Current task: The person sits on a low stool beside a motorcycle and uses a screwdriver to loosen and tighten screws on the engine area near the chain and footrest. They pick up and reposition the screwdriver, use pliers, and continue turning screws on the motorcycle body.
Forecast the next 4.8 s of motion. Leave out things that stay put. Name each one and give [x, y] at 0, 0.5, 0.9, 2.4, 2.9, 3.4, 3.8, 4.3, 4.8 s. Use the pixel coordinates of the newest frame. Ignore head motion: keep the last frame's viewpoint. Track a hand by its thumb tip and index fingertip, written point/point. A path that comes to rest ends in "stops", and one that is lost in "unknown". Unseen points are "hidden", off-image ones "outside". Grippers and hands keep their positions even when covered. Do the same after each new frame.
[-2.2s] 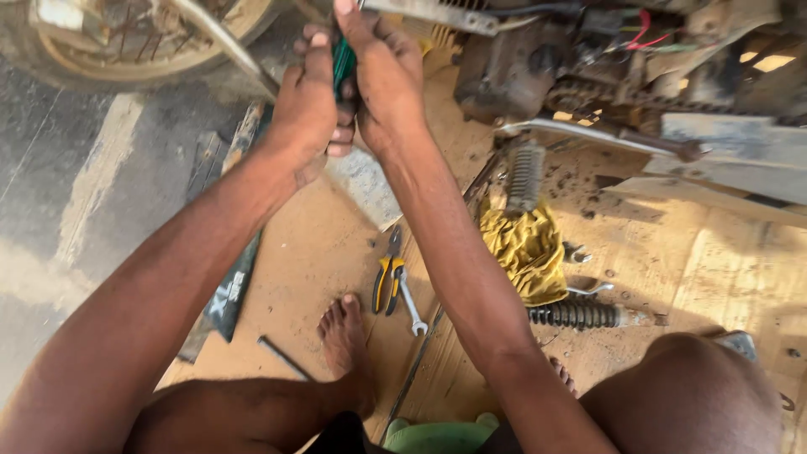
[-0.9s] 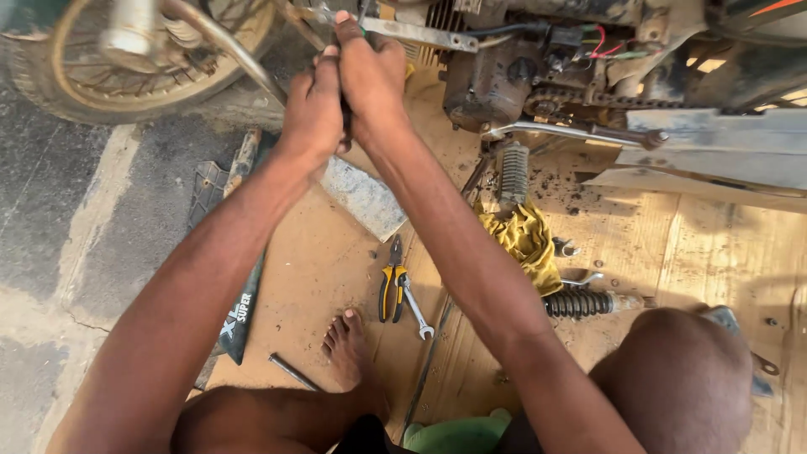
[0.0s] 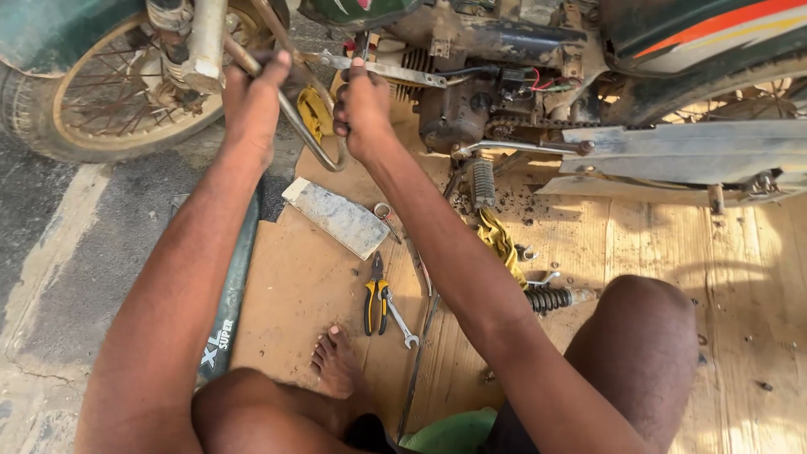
green-handled screwdriver: [362, 61] [365, 56] [373, 59] [506, 192] [528, 177] [528, 176] [520, 168] [510, 167] [502, 141]
right hand: [359, 55]/[346, 74] [340, 65]/[336, 87] [349, 86]/[358, 91] [530, 201]/[518, 191] [553, 186]/[548, 174] [551, 189]/[547, 179] [536, 179]/[530, 163] [515, 176]/[526, 156] [510, 148]/[524, 135]

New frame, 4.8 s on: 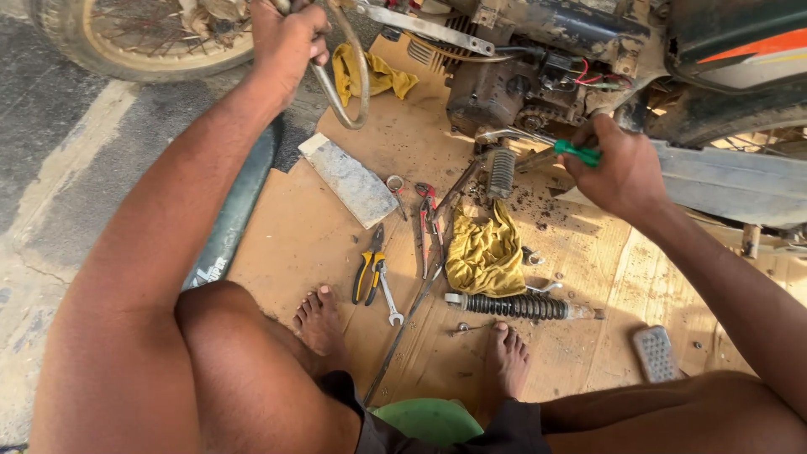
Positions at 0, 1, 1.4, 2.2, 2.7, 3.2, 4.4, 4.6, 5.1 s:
green-handled screwdriver: [559, 146] [581, 125] [568, 144] [589, 109] [523, 158] [525, 172] [554, 160] [546, 169] [544, 175]
left hand: [319, 21]/[310, 19] [312, 3]/[310, 19] [310, 16]/[307, 19] [317, 13]/[312, 26] [324, 31]/[313, 23] [321, 23]/[309, 18] [311, 17]/[298, 7] [312, 18]/[297, 13] [313, 16]/[299, 6]
right hand: [566, 156]/[584, 145] [585, 113]/[597, 119] [568, 132]/[582, 134] [596, 92]/[608, 103] [514, 165]/[528, 143] [525, 180]/[529, 171] [558, 163]/[565, 152] [547, 174]/[554, 160] [551, 181]/[543, 170]

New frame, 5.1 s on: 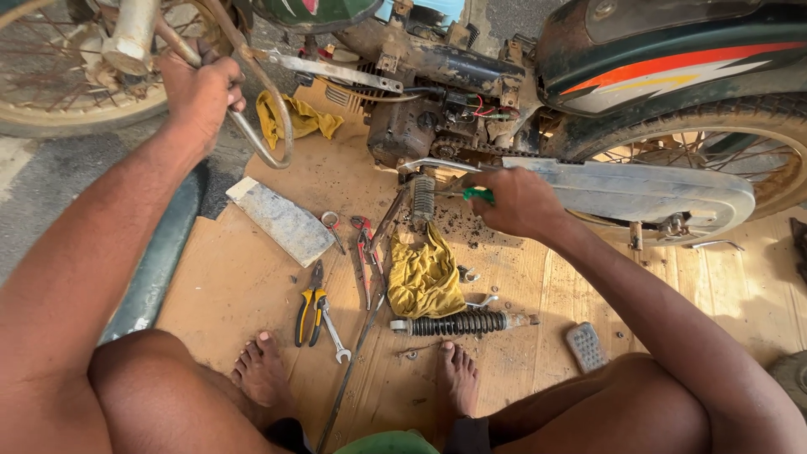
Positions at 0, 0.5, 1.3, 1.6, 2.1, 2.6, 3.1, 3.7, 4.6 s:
green-handled screwdriver: [468, 194] [458, 175] [382, 148] [353, 137] [342, 117] [339, 118] [331, 110] [309, 91] [301, 83]
left hand: [235, 72]/[219, 64] [232, 78]/[210, 96] [376, 126]/[362, 113] [345, 104]/[335, 87] [337, 76]/[327, 53] [337, 77]/[326, 56] [347, 86]/[339, 94] [321, 96]/[313, 117] [302, 105]/[295, 104]
right hand: [474, 199]/[467, 190] [469, 188]/[470, 169] [374, 179]/[387, 149] [347, 175]/[354, 134] [330, 146]/[343, 113] [329, 150]/[343, 118] [313, 146]/[348, 103] [296, 127]/[291, 153] [304, 154]/[309, 155]

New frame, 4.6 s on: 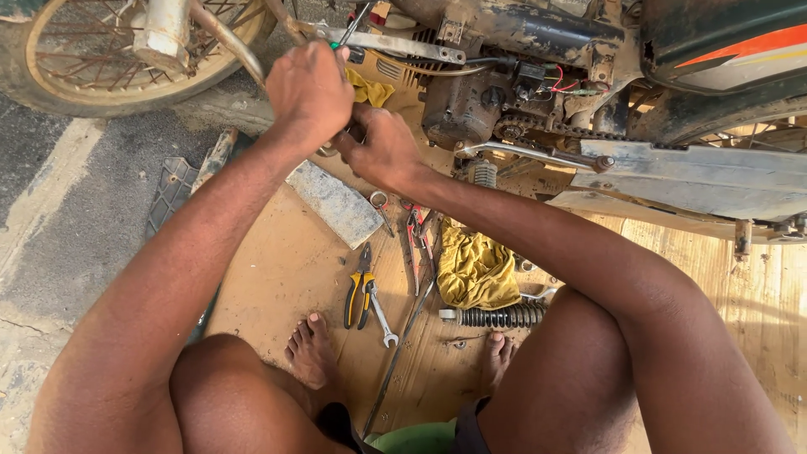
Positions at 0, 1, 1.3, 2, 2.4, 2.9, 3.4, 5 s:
left hand: [338, 75]/[331, 73] [344, 54]/[332, 67] [351, 64]/[329, 52] [336, 60]/[310, 53] [334, 69]/[314, 39] [346, 47]/[337, 76] [361, 62]/[336, 55] [449, 60]/[433, 65]
right hand: [337, 136]/[343, 135] [452, 234]/[471, 216] [455, 238]/[477, 217] [451, 235]/[478, 223] [445, 235]/[478, 225] [446, 223]/[477, 225] [439, 226]/[475, 228] [458, 229]/[450, 225]

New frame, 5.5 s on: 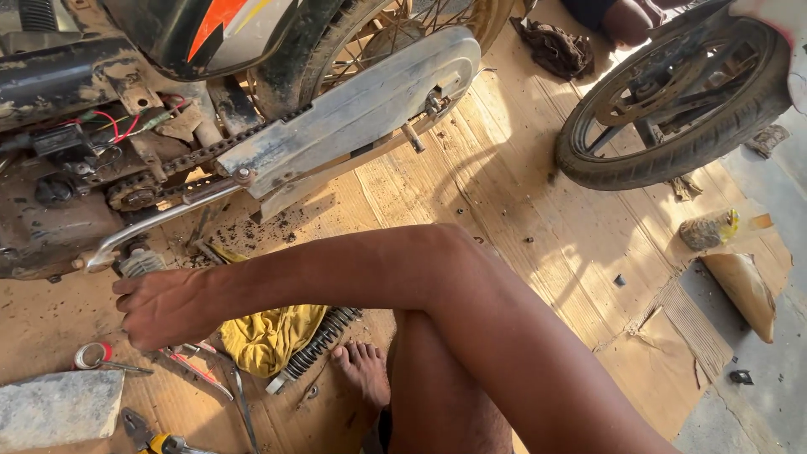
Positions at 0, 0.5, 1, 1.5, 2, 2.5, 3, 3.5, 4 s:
green-handled screwdriver: hidden [53, 316] [72, 321] [129, 302] [168, 223] [116, 249] [93, 285] [95, 289] [101, 278]
right hand: [175, 319]/[174, 321] [60, 386]/[95, 357] [111, 320]/[88, 285] [136, 310]/[144, 304] [182, 227]/[183, 220] [135, 259]/[131, 257] [95, 294]/[104, 276] [101, 292]/[108, 272] [107, 296]/[123, 250]

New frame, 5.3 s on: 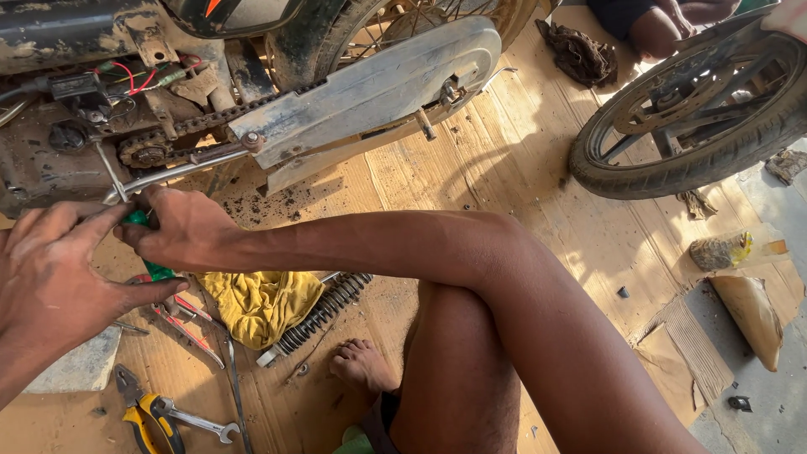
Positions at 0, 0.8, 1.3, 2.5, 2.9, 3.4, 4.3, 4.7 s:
green-handled screwdriver: [134, 217] [135, 220] [141, 224] [143, 232] [143, 228] [138, 228] [141, 222] [128, 230]
left hand: [169, 295]/[124, 207] [173, 295]/[125, 210] [172, 300]/[128, 215] [184, 302]/[118, 272] [179, 295]/[118, 284] [175, 297]/[135, 271] [179, 292]/[135, 288] [154, 302]/[122, 313]
right hand: [120, 230]/[144, 212] [119, 240]/[139, 254] [129, 261]/[153, 264] [148, 271]/[181, 273] [145, 264]/[195, 270] [145, 263]/[170, 269] [152, 242]/[178, 256] [137, 265]/[154, 273]

